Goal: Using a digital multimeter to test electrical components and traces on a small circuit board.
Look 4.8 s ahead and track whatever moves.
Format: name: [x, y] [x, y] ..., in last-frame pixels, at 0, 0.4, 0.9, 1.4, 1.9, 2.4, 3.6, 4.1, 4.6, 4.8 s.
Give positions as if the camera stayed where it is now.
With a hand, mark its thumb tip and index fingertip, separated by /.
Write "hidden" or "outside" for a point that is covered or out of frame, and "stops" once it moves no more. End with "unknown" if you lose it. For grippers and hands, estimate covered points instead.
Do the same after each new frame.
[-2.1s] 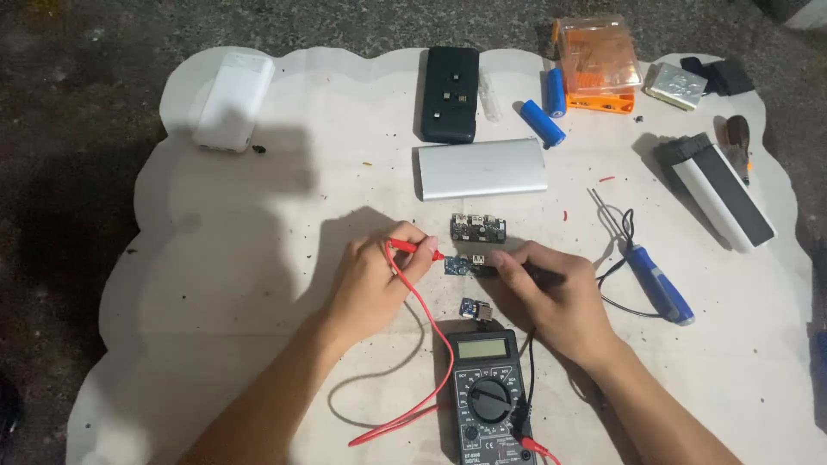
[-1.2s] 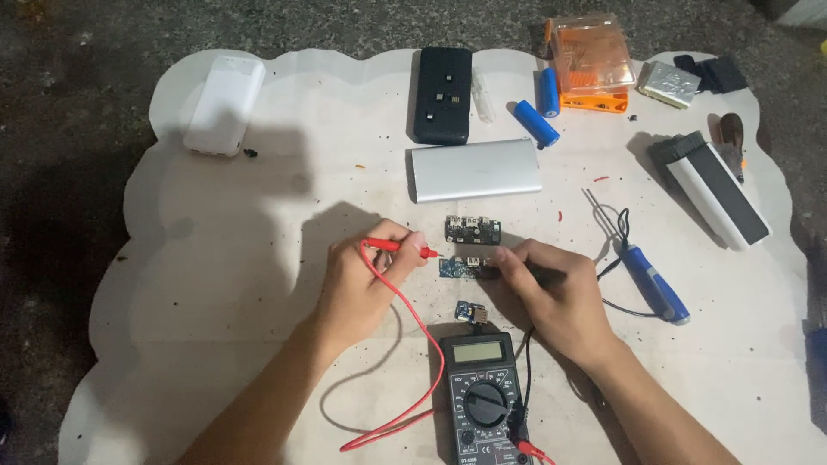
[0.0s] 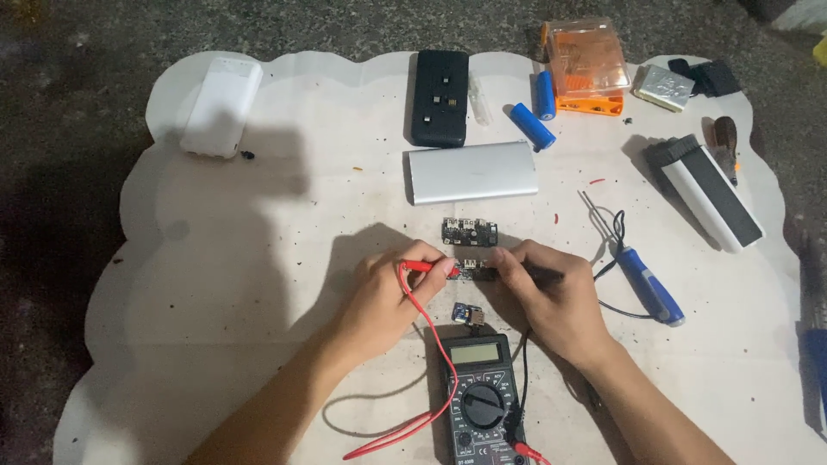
red multimeter probe: [425, 267] [425, 268] [422, 264] [406, 253] [418, 261] stops
left hand: [448, 260]/[446, 273] [448, 263]/[444, 275] [446, 264]/[442, 273] [429, 251]/[421, 266] [439, 259]/[434, 268] [438, 259]/[435, 268] [436, 256]/[431, 267] [437, 257]/[433, 268] stops
right hand: [499, 249]/[499, 282] [500, 252]/[502, 279] [503, 248]/[498, 274] [495, 254]/[496, 280] [486, 257]/[482, 278] [489, 257]/[484, 280] [484, 261]/[477, 276] stops

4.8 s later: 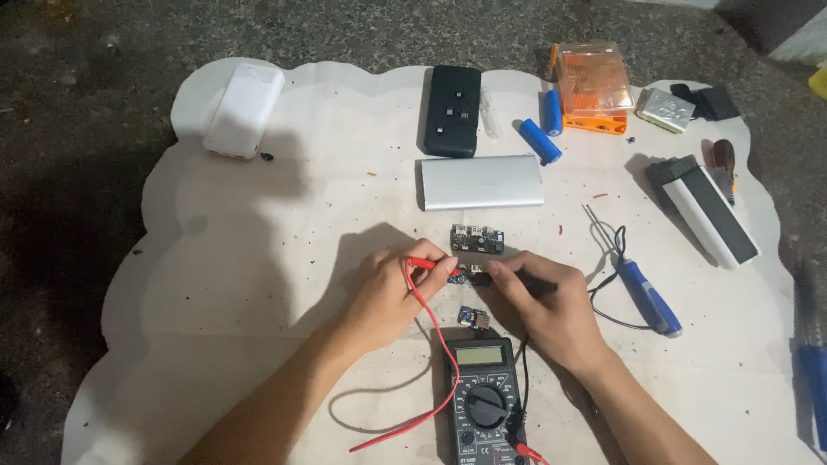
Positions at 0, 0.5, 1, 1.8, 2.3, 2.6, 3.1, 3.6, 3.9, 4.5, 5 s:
black multimeter probe: [521, 282] [556, 263] [545, 268] [534, 278] [563, 265] [536, 275] stops
right hand: [491, 263]/[486, 279] [546, 229]/[519, 260] [520, 234]/[504, 266] [517, 249]/[505, 274] [551, 228]/[528, 258] [508, 255]/[507, 283] [503, 248]/[501, 280] stops

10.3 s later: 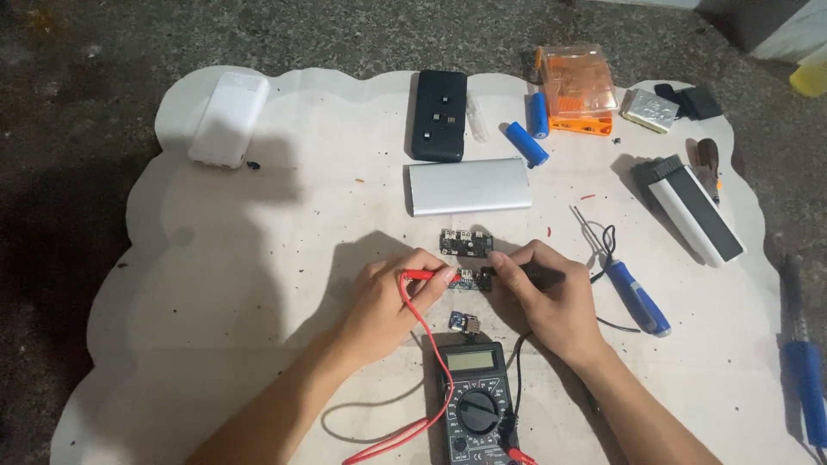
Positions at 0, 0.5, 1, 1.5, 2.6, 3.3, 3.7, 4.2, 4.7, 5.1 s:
red multimeter probe: [428, 275] [430, 275] [431, 276] [431, 281] [433, 294] [434, 295] [433, 293] [428, 291] [435, 300] [442, 308]
black multimeter probe: [527, 273] [525, 274] [527, 269] [532, 269] [522, 289] [522, 291] [522, 292] [521, 295] [522, 293] [519, 303]
left hand: [450, 273]/[448, 278] [450, 269]/[448, 278] [453, 276]/[449, 280] [453, 278]/[452, 282] [458, 292]/[450, 301] [456, 290]/[448, 304] [457, 290]/[445, 302] [451, 289]/[437, 298] [459, 293]/[441, 302] [463, 307]/[440, 313]
right hand: [493, 256]/[494, 272] [490, 258]/[492, 275] [489, 258]/[492, 274] [491, 255]/[494, 275] [490, 285]/[496, 300] [489, 285]/[492, 299] [491, 287]/[494, 298] [491, 289]/[500, 312] [489, 287]/[500, 312] [482, 303]/[499, 321]

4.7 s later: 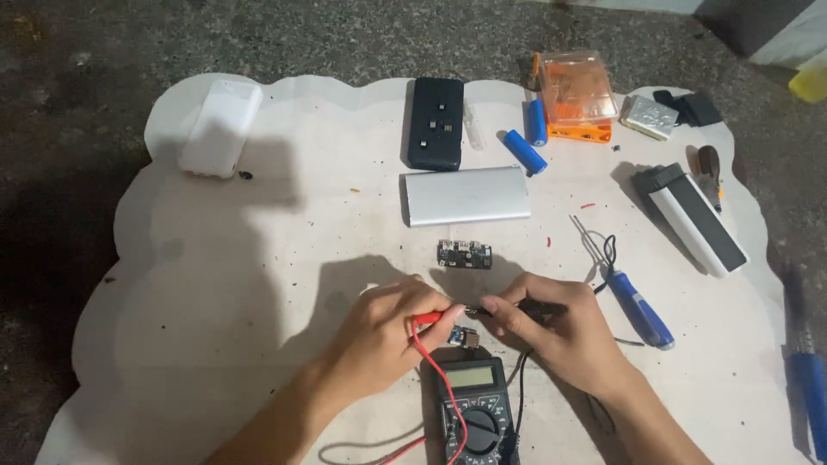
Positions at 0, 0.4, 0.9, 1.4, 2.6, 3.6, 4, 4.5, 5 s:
red multimeter probe: [433, 316] [440, 325] [427, 310] [415, 298] [425, 295] [422, 293] [417, 291] stops
black multimeter probe: [522, 309] [520, 319] [524, 310] [534, 302] [524, 291] [529, 289] [528, 293] stops
left hand: [457, 310]/[438, 319] [462, 323]/[438, 330] [450, 308]/[435, 315] [438, 295]/[424, 305] [448, 293]/[448, 295] [446, 292]/[442, 298] [441, 290]/[436, 301] stops
right hand: [489, 303]/[500, 328] [482, 318]/[499, 337] [488, 307]/[504, 331] [499, 299]/[506, 315] [489, 281]/[490, 295] [497, 274]/[501, 301] [495, 279]/[498, 306] [488, 286]/[491, 306] [486, 279]/[491, 305]

